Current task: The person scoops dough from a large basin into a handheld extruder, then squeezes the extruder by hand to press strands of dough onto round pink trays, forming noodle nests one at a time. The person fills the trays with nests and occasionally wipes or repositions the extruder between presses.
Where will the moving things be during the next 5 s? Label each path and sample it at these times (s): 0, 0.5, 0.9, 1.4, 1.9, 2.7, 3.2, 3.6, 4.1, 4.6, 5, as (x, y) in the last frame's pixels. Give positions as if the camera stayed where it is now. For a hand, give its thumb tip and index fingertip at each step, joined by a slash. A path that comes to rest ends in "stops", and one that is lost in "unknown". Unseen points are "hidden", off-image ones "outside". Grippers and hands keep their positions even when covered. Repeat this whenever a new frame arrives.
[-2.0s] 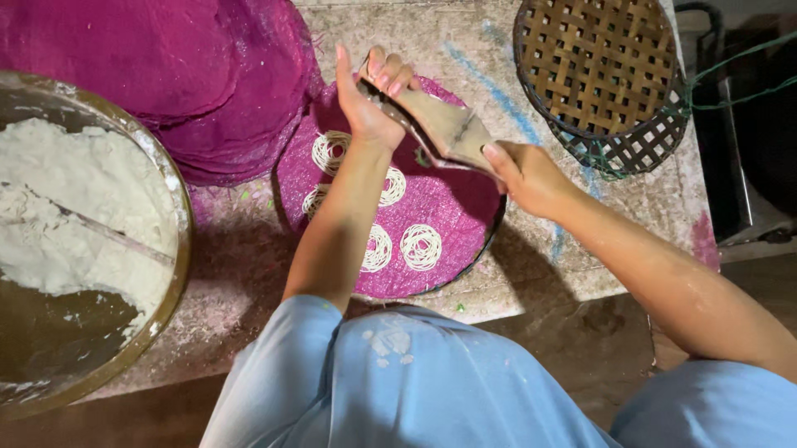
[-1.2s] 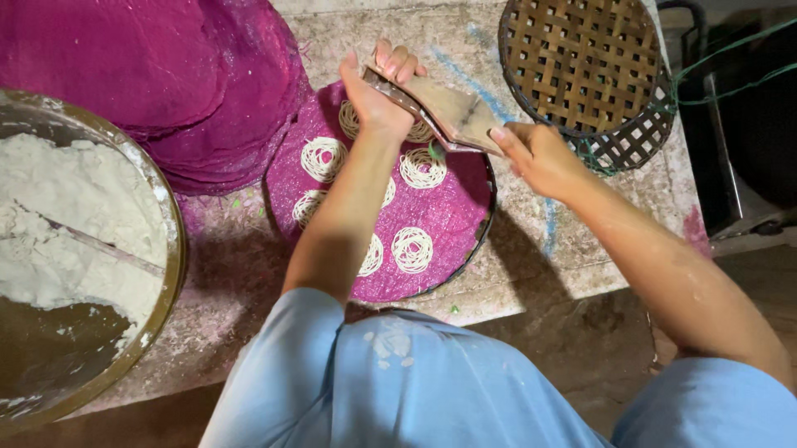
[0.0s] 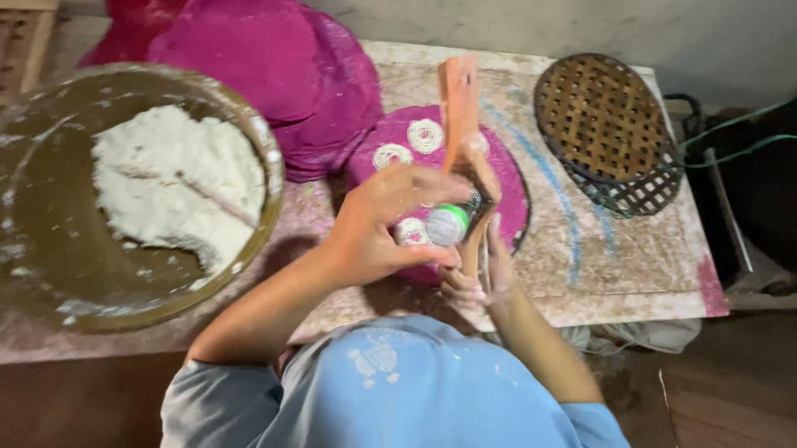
wooden hand-press dough extruder: (471, 187) (157, 109) (111, 93) (100, 160) (69, 323) (170, 242) (183, 252) (151, 226) (57, 209) (63, 215) (80, 206)
long flat dough spatula: (218, 202) (218, 202) (218, 202) (218, 202) (218, 202) (218, 202) (218, 202) (231, 192) (245, 181) (255, 266) (202, 227)
left hand: (438, 251)/(444, 177) outside/(31, 43) outside/(20, 33) (132, 197)/(136, 156) (99, 311)/(143, 287) (144, 294)/(172, 285) (151, 304)/(174, 287) (137, 272)/(148, 265) (91, 234)/(75, 219) (97, 238)/(73, 216) (96, 215)/(62, 170)
right hand: (504, 214)/(458, 260) (206, 126)/(248, 138) (148, 111)/(190, 108) (131, 190)/(168, 163) (87, 323)/(144, 311) (164, 232)/(124, 214) (147, 245)/(84, 272) (201, 196)/(135, 174) (261, 184)/(271, 184) (277, 275)/(267, 268) (235, 234)/(226, 224)

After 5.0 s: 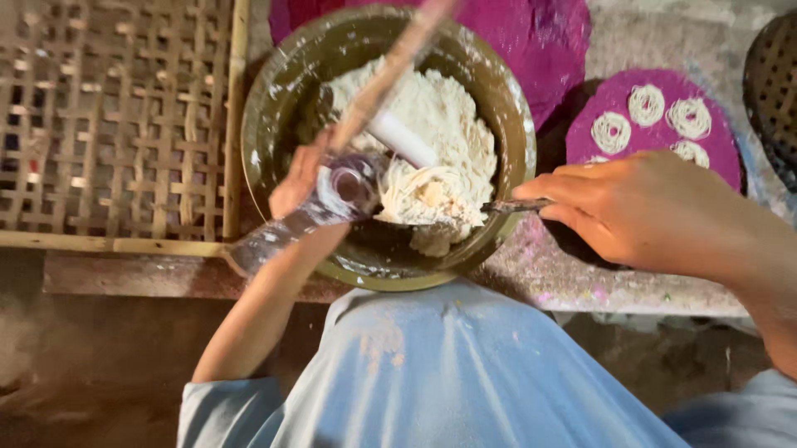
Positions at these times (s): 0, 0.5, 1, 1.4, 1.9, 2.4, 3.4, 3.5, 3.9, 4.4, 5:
wooden hand-press dough extruder: (351, 168) (358, 154) (361, 109) (361, 86) (383, 127) (355, 133) (374, 90) (372, 90) (365, 124) (377, 77) (461, 164)
long flat dough spatula: (498, 207) (480, 183) (487, 143) (472, 162) (488, 150) (472, 170) (445, 147) (434, 165) (514, 65) (446, 108) (455, 109)
left hand: (365, 178)/(337, 129) (401, 189)/(392, 143) (377, 135)/(358, 71) (380, 115)/(380, 74) (393, 141)/(363, 64) (379, 161)/(361, 104) (380, 122)/(374, 61) (371, 120)/(367, 61) (344, 173)/(351, 157) (393, 137)/(392, 115) (417, 224)/(439, 202)
right hand: (549, 220)/(518, 204) (521, 198)/(497, 171) (506, 179)/(496, 168) (469, 177)/(463, 151) (486, 166)/(488, 159) (502, 192)/(482, 169) (449, 167)/(442, 140) (438, 176)/(430, 147) (537, 91)/(523, 58) (444, 115)/(439, 100) (523, 140)/(534, 53)

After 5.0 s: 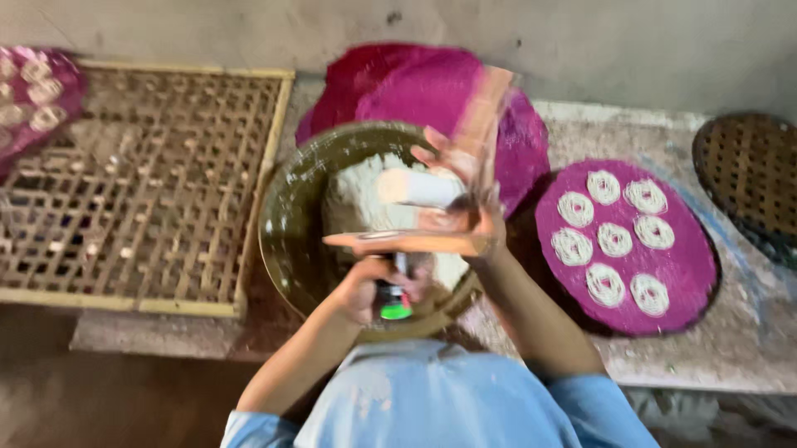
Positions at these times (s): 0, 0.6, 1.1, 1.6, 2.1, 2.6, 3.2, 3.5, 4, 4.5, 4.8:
wooden hand-press dough extruder: (430, 224) (569, 317) (693, 289) outside (703, 278) (690, 264) (675, 265) (678, 252) (670, 247) (774, 266) outside
round pink mat with noodle nests: (623, 245) (623, 245) (623, 245) (590, 238) (651, 229) (651, 229) (651, 229) (651, 229) (651, 229) (638, 229) (606, 236)
round woven bamboo tray: hidden hidden hidden (596, 243) (643, 237) (643, 237) (643, 237) (643, 237) (643, 237) (630, 238) (625, 244)
left hand: (396, 277)/(416, 257) (599, 342)/(601, 318) (717, 318)/(721, 283) (539, 284)/(521, 249) (626, 203)/(649, 182) (620, 200)/(634, 192) (604, 194)/(622, 198) (609, 188)/(632, 189) (611, 251)/(604, 237) (558, 224)/(553, 204) (512, 247)/(503, 228)
right hand: (474, 202)/(478, 143) (653, 356)/(682, 334) outside/(730, 311) outside/(774, 275) outside/(723, 330) (765, 286)/(739, 331) (752, 286)/(743, 333) (756, 279)/(747, 316) (747, 279)/(724, 300) outside/(771, 307) outside/(768, 345)

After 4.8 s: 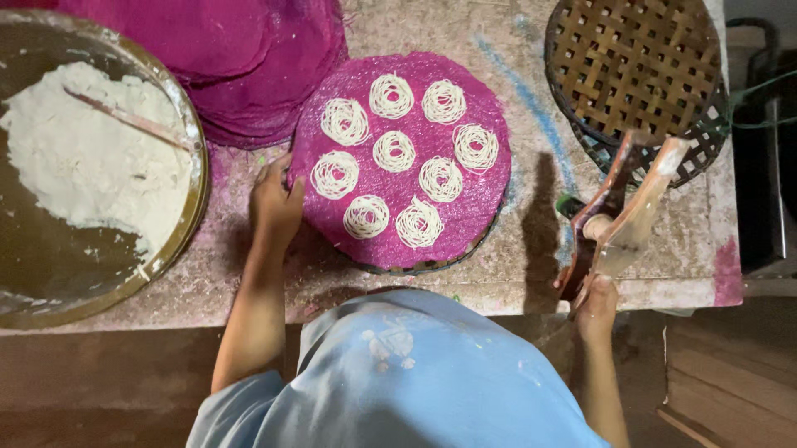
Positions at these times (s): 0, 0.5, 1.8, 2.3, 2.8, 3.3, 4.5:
wooden hand-press dough extruder: (610, 227) (560, 226) (552, 234) (552, 234) (561, 231) (563, 229) (416, 230)
round pink mat with noodle nests: (401, 157) (397, 158) (538, 95) (638, 66) stops
plain round pink mat: (174, 25) (174, 25) (174, 25) (174, 25) outside outside (398, 176)
left hand: (299, 175)/(288, 153) (299, 180)/(289, 174) (452, 59)/(444, 50) (524, 9)/outside (213, 30)/(215, 31) outside (278, 149)/(349, 123)
right hand: (601, 277)/(573, 262) (549, 257)/(592, 249) (667, 64)/(675, 61) (763, 62)/outside (577, 240)/(614, 212) (540, 272)/(594, 243) (481, 240)/(463, 271)

